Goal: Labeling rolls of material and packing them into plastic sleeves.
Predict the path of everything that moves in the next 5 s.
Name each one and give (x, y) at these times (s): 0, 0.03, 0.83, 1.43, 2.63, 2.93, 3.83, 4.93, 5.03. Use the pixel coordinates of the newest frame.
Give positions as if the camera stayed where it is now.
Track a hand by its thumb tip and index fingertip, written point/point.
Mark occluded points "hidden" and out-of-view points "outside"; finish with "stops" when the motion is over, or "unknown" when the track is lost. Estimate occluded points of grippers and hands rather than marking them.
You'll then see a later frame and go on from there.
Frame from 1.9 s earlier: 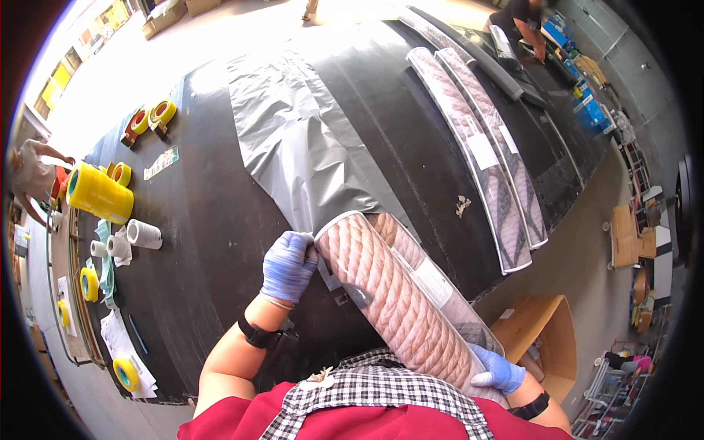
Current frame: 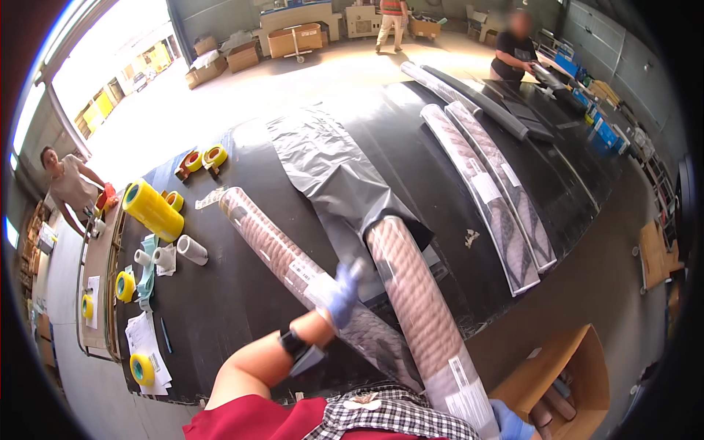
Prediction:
wrapped pink-grey patterned mat roll: (313, 284) (313, 284) (313, 284) (317, 271) (279, 270) (268, 267) (257, 270) (237, 279) (237, 279)
wrapped pink-grey patterned mat roll: (427, 324) (420, 321) (270, 313) (278, 290) (240, 285) (231, 286) (222, 287) (206, 294) (206, 294)
grey plastic sleeve: (336, 176) (336, 176) (312, 180) (321, 183) (325, 186) (321, 189) (321, 193) (338, 197) (335, 196)
left hand: (367, 263)/(367, 264) (373, 280)/(379, 283) (264, 330)/(282, 314) (254, 287)/(265, 286) (318, 365)/(300, 327) (296, 360)/(267, 329) (254, 388)/(217, 364) (359, 310)/(365, 313) (359, 309)/(367, 311)
right hand: outside/(476, 400) (478, 439)/(476, 397) (320, 230)/(309, 227) (355, 337)/(364, 295) (381, 291)/(379, 283) (400, 284)/(397, 272) (275, 361)/(283, 326) (400, 258)/(418, 239) (393, 258)/(408, 245)

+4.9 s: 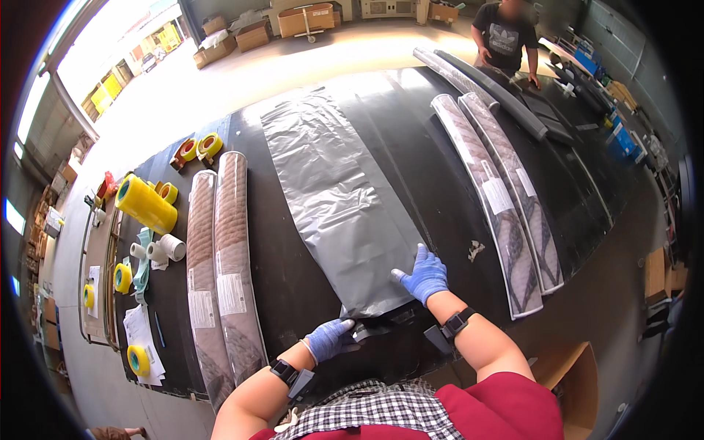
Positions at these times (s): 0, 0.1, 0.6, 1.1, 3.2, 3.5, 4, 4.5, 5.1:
grey plastic sleeve: (339, 198) (335, 197) (341, 194) (344, 187) (383, 201) (368, 234) (375, 262) (382, 261) (450, 337)
left hand: (350, 321)/(357, 323) (351, 320)/(360, 321) (329, 251)/(319, 256) (323, 217)/(310, 222) (383, 265)/(392, 261) (347, 277)/(352, 278) (321, 293)/(321, 292) (328, 326)/(338, 325) (446, 351)/(458, 333)
right hand: (399, 269)/(422, 249) (393, 267)/(411, 254) (422, 259)/(432, 256) (424, 255)/(438, 238) (451, 150)/(426, 152) (394, 279)/(381, 235) (411, 317)/(403, 307) (390, 316)/(389, 286) (456, 380)/(480, 334)

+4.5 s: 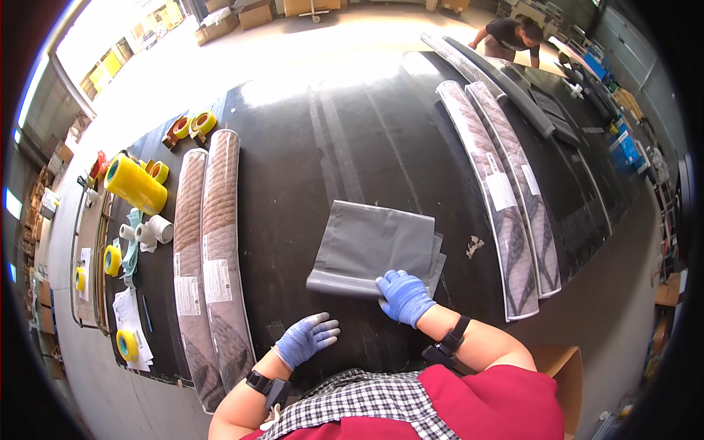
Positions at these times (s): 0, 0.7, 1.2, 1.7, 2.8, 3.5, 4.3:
grey plastic sleeve: (376, 251) (450, 342) (581, 351) (580, 421) (614, 264) hidden hidden
left hand: (317, 316)/(328, 315) (439, 354)/(452, 333) (554, 316)/(552, 310) unknown
right hand: (381, 309)/(382, 277) (447, 382)/(474, 335) (570, 374)/(565, 365) (581, 416)/(575, 417) (614, 261)/(610, 265) (604, 251)/(601, 256) (623, 234)/(618, 234)

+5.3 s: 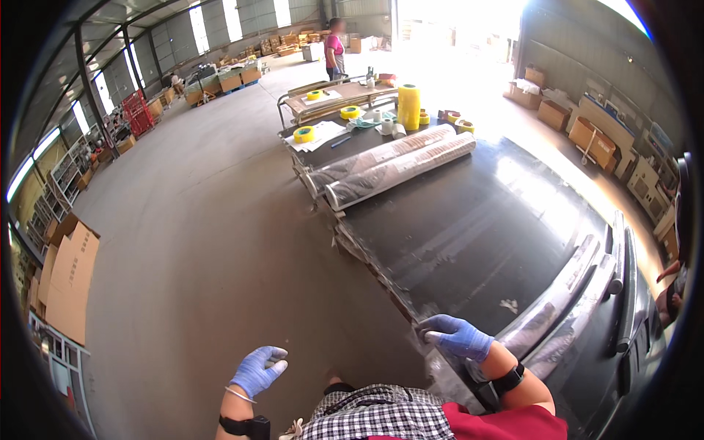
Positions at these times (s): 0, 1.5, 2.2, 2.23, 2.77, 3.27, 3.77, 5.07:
wrapped pink-grey patterned mat roll: (405, 168) (431, 164) (444, 172) (444, 172) (445, 172) (447, 178) (447, 169) (448, 202)
wrapped pink-grey patterned mat roll: (383, 155) (422, 172) (416, 166) (416, 166) (416, 166) (417, 167) (421, 162) (433, 182)
left hand: (288, 366)/(286, 356) (377, 193)/(390, 182) (229, 85)/(241, 63) (241, 94)/(254, 73) (353, 177)/(364, 170) (370, 196)/(382, 187) (372, 199)/(384, 191) (386, 204)/(407, 194)
right hand: (427, 337)/(422, 327) (389, 204)/(408, 200) (400, 204)/(432, 195) (400, 204)/(432, 194) (400, 201)/(435, 200) (404, 209)/(438, 215) (400, 203)/(434, 209) (403, 225)/(439, 238)

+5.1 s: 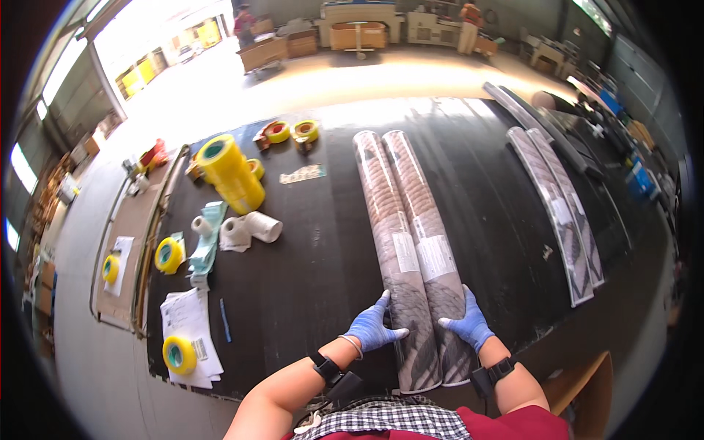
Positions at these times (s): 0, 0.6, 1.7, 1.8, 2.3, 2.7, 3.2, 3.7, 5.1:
wrapped pink-grey patterned mat roll: (432, 247) (474, 227) (473, 212) stops
wrapped pink-grey patterned mat roll: (394, 247) (441, 232) (426, 231) stops
left hand: (406, 333)/(386, 290) (445, 318)/(433, 279) (171, 364)/(163, 353) (174, 364)/(166, 351) (176, 336)/(168, 324) (177, 331)/(171, 320) (173, 332)/(171, 326) (177, 333)/(175, 328) (192, 318)/(185, 303)
right hand: (440, 321)/(466, 285) (484, 288)/(505, 253) (268, 353)/(261, 334) (240, 352)/(234, 334) (212, 332)/(205, 316) (214, 296)/(207, 281) (211, 262)/(215, 261) (250, 246)/(246, 226) (302, 351)/(314, 326)

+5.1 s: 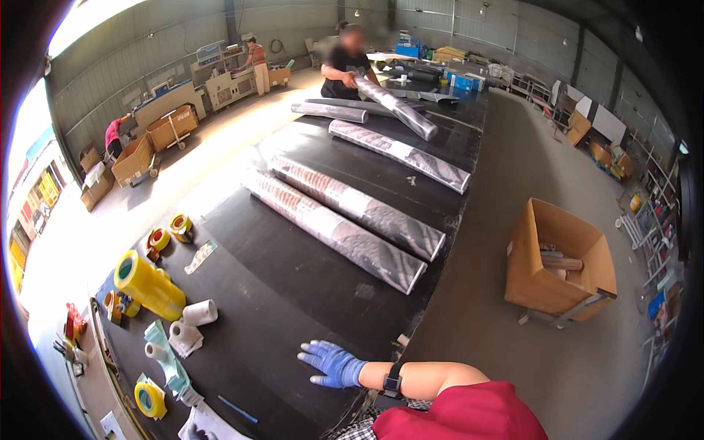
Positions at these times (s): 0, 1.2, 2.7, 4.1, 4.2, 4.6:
wrapped pink-grey patterned mat roll: (354, 205) (340, 211) (337, 214) hidden hidden hidden
left hand: (214, 432)/(198, 426) (323, 363)/(299, 351) stops
right hand: (313, 377)/(302, 353) (386, 257)/(386, 226) (377, 249)/(382, 222) unknown

